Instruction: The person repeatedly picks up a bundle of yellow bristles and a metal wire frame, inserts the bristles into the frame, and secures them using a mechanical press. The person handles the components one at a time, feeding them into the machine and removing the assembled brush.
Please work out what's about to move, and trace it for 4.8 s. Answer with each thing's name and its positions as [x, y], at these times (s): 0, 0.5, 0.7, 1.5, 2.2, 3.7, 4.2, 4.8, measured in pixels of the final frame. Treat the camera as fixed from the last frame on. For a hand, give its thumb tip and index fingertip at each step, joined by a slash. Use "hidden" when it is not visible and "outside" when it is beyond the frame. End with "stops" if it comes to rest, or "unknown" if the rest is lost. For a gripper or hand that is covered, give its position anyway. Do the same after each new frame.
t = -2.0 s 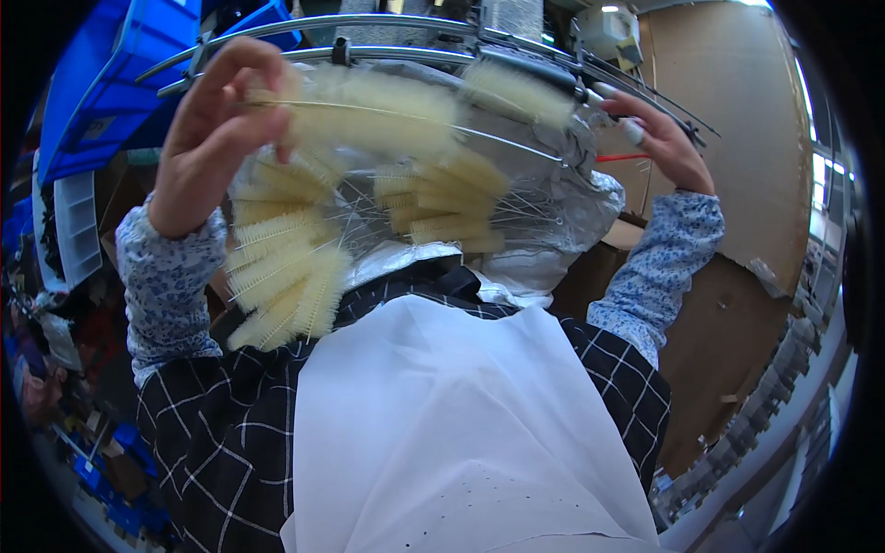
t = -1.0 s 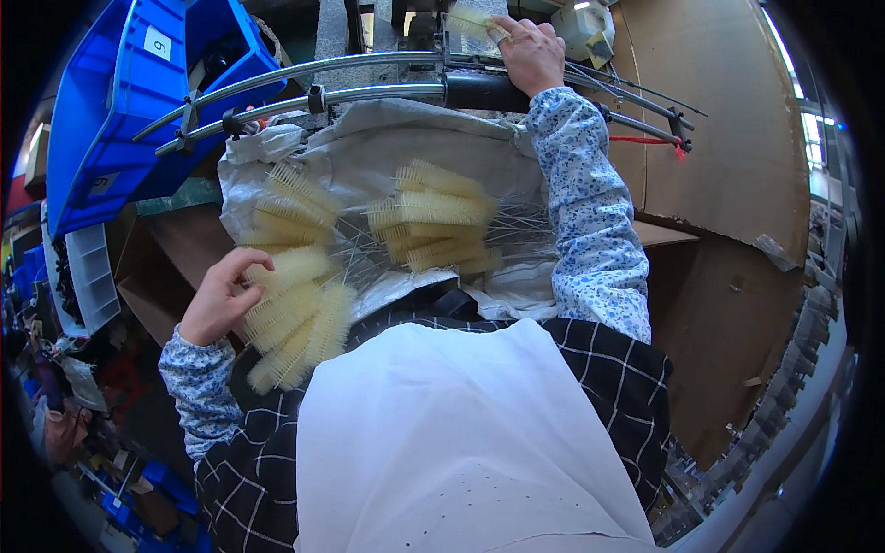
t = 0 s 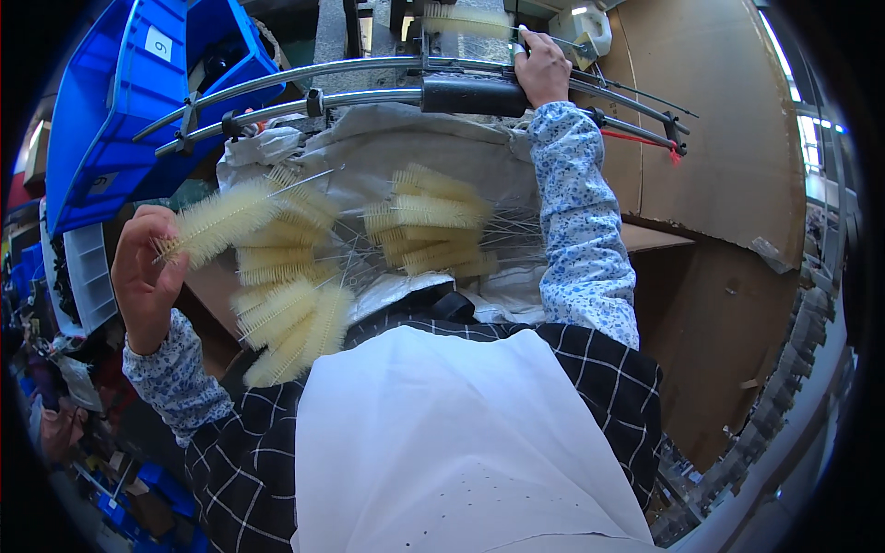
yellow bottle brush: [467, 21] [389, 18] [431, 18] [449, 137] [427, 162] stops
yellow bottle brush: [225, 221] [233, 212] [212, 219] [389, 165] [477, 29] [431, 20] [431, 19] [534, 33]
yellow bottle brush: [279, 311] [279, 311] [279, 311] [279, 311] [283, 306] [209, 250] [208, 237] [250, 218]
sliding machine carriage with black grip: [474, 95] [374, 95] [426, 93] [495, 95] [495, 95] [428, 94] [427, 94] [493, 99]
left hand: [181, 259]/[168, 226] [181, 255]/[168, 220] [162, 259]/[149, 223] [335, 169]/[342, 135] [271, 331]/[267, 291] [167, 291]/[152, 253] [157, 283]/[142, 248] [200, 240]/[198, 198]
right hand: [521, 49]/[524, 29] [442, 37]/[444, 23] [481, 44]/[482, 29] [541, 143]/[522, 114] [501, 45]/[497, 27] [482, 42]/[484, 27] [483, 43]/[482, 31] [605, 67]/[592, 56]

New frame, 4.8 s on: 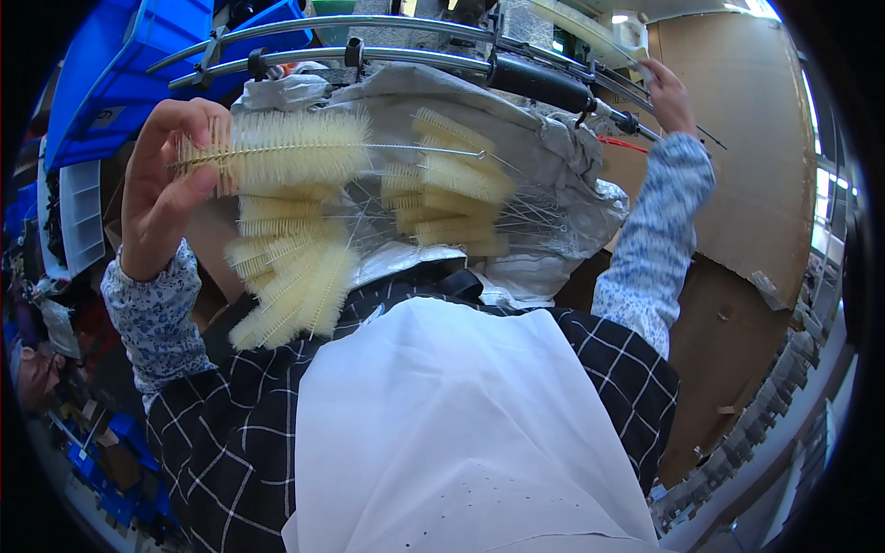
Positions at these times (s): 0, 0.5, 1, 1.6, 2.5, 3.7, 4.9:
yellow bottle brush: [578, 26] [464, 132] [464, 132] [464, 132] [464, 132] [464, 132] hidden
yellow bottle brush: [281, 149] [436, 81] [522, 10] [518, 4] outside [503, 101] [459, 132]
yellow bottle brush: [326, 288] [326, 288] [323, 269] [263, 220] [215, 201] [372, 164] [515, 14]
sliding machine carriage with black grip: [541, 83] [541, 83] [541, 83] [541, 83] [442, 61] [540, 79] [540, 79]
left hand: [209, 174]/[213, 128] [336, 237]/[347, 168] [309, 316]/[323, 287] [226, 258]/[230, 222] [157, 252]/[128, 219] [291, 173]/[297, 129] [268, 278]/[267, 236]
right hand: [644, 73]/[633, 60] [487, 101]/[480, 73] [546, 28]/[543, 13] [538, 17]/[535, 2] [506, 17]/[510, 8] [594, 128]/[584, 109] [546, 32]/[537, 12]

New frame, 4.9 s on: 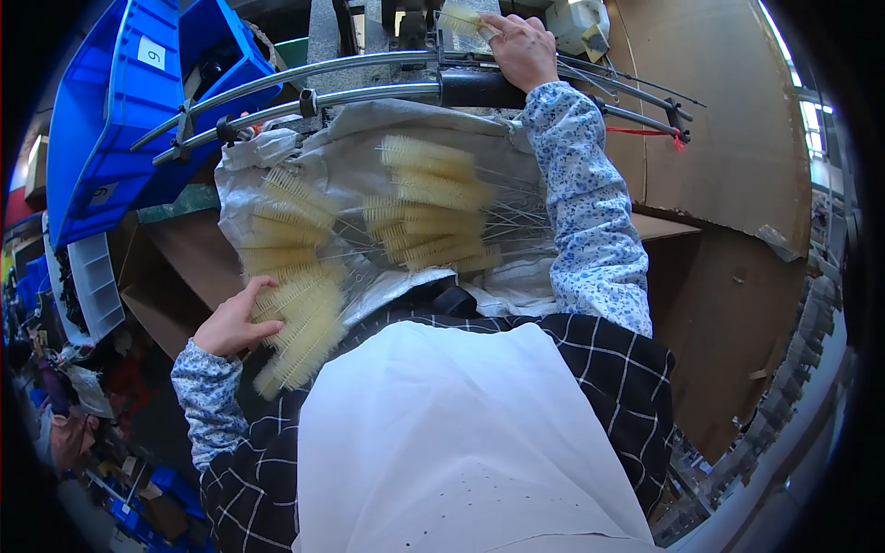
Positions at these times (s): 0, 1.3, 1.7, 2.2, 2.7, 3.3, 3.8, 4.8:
yellow bottle brush: [467, 22] [424, 13] [399, 13] [499, 12] [430, 151] stops
yellow bottle brush: [297, 293] [129, 273] [133, 253] [207, 194] [393, 206] [470, 18] [466, 15] [390, 9]
yellow bottle brush: hidden [260, 337] [260, 337] [260, 337] [261, 335] [262, 334] [255, 303] [188, 287]
sliding machine carriage with black grip: [487, 88] [425, 85] [401, 91] [491, 89] [491, 89] [491, 89] [491, 89] [388, 91]
left hand: [275, 323]/[269, 284] [85, 291]/[78, 268] [71, 289]/[65, 254] [115, 219]/[120, 167] [349, 236]/[343, 185] [254, 350]/[247, 327] [211, 334]/[204, 321] [136, 322]/[123, 302]
right hand: [497, 34]/[484, 16] [476, 34]/[477, 19] [462, 33]/[463, 19] [559, 26]/[555, 16] [426, 225]/[404, 190] [497, 34]/[492, 16] [489, 23]/[479, 8] [443, 32]/[445, 16]

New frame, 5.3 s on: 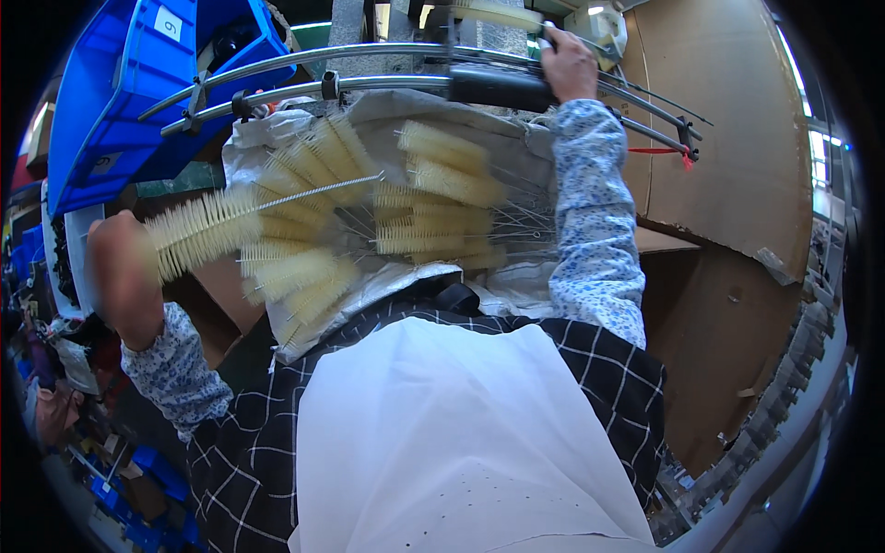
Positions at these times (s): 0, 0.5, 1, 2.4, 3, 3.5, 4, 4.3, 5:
yellow bottle brush: [496, 15] [532, 57] [452, 188] [452, 188] [452, 188] [452, 188] [452, 188] hidden hidden
yellow bottle brush: [202, 229] [304, 185] [473, 27] [504, 18] [432, 5] [470, 9] [544, 28] [525, 62] [455, 200]
yellow bottle brush: [296, 274] [296, 274] [296, 274] [205, 245] [182, 236] [173, 227] [272, 178] [422, 168] [491, 20]
sliding machine carriage with black grip: [501, 88] [510, 90] [510, 90] [510, 91] [430, 83] [465, 85] [507, 91] stops
left hand: [129, 269]/[123, 243] [218, 183]/[231, 143] [274, 282]/[256, 222] [160, 283]/[143, 252] [133, 283]/[119, 244] [116, 277]/[104, 232] [173, 201]/[182, 142] [356, 191]/[356, 151] [300, 307]/[299, 281]
right hand: [542, 38]/[543, 26] [603, 95]/[589, 77] [513, 67]/[502, 44] [536, 33]/[542, 11] [485, 31]/[490, 16] [518, 36]/[522, 20] [598, 54]/[592, 46] [533, 173]/[509, 150] [523, 40]/[520, 22]

